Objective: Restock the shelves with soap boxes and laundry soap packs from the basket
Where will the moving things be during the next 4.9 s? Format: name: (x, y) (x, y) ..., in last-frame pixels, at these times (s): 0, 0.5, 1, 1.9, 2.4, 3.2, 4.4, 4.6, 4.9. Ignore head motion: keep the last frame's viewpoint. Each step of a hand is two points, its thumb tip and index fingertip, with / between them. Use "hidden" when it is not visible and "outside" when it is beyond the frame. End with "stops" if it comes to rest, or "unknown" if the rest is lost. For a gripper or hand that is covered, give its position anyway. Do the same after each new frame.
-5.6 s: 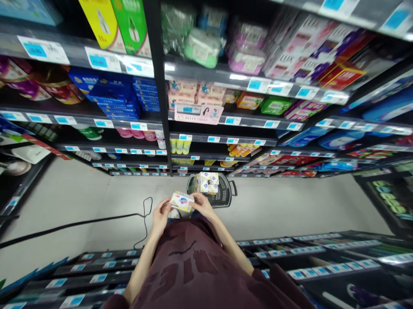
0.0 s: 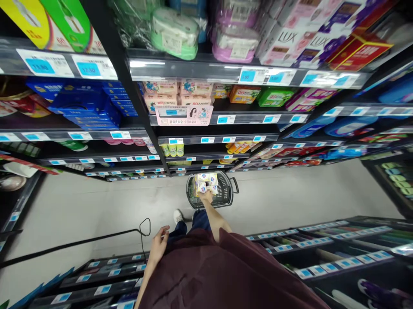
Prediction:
white and yellow soap box: (202, 187) (201, 188) (175, 230) (168, 228) (174, 231) (168, 236) (169, 233) stops
left hand: (169, 231)/(169, 228) (173, 227)/(176, 223) (175, 218)/(174, 211) (164, 214)/(167, 207) (169, 216)/(172, 209) (165, 219)/(168, 213) (167, 216)/(169, 211) stops

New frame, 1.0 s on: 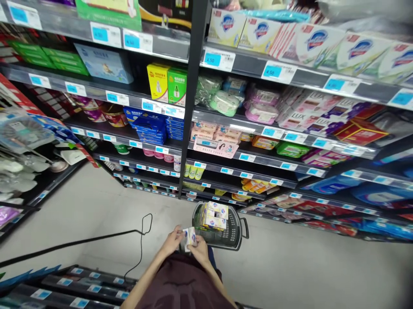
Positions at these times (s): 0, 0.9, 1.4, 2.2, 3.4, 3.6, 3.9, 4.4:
left hand: (185, 234)/(184, 227) (178, 224)/(179, 221) (181, 227)/(183, 225) (177, 230)/(178, 227) (179, 228)/(181, 225) stops

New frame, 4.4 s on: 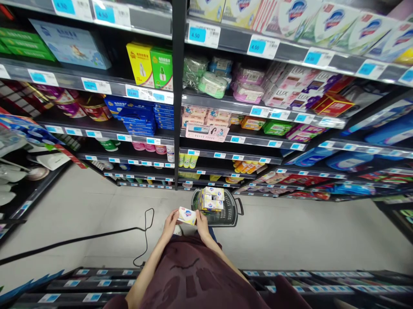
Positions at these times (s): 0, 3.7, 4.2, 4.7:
right hand: (197, 210)/(192, 214) outside outside outside

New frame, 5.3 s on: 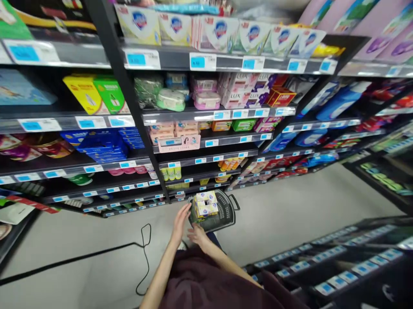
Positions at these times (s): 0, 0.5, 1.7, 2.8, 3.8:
white and yellow soap box: (205, 197) (205, 197) (204, 200) (189, 223) (188, 227)
left hand: (184, 213)/(189, 206) (181, 236)/(183, 235) (186, 246)/(186, 241) (179, 226)/(180, 220) (180, 234)/(178, 228)
right hand: (191, 223)/(190, 224) (200, 224)/(197, 223) (200, 208)/(197, 201) (197, 215)/(193, 215) (196, 219)/(192, 219)

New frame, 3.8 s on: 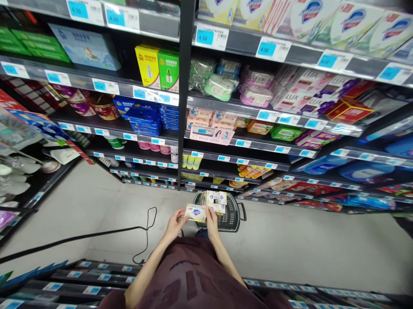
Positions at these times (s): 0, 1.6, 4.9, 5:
left hand: (188, 216)/(187, 210) (185, 209)/(183, 202) unknown
right hand: (206, 208)/(202, 207) (203, 210)/(202, 199) (200, 55)/(198, 46) (184, 126)/(182, 120)

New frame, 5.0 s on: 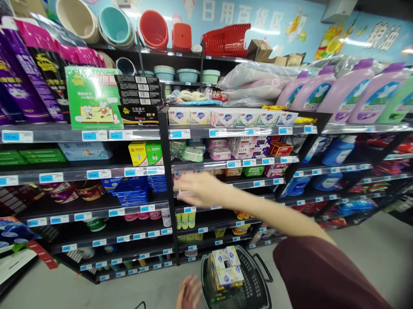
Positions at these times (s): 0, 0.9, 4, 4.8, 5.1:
right hand: (179, 198)/(176, 192) outside/(224, 299) (199, 303)/(202, 302) (213, 294)/(211, 289) (213, 291)/(210, 291)

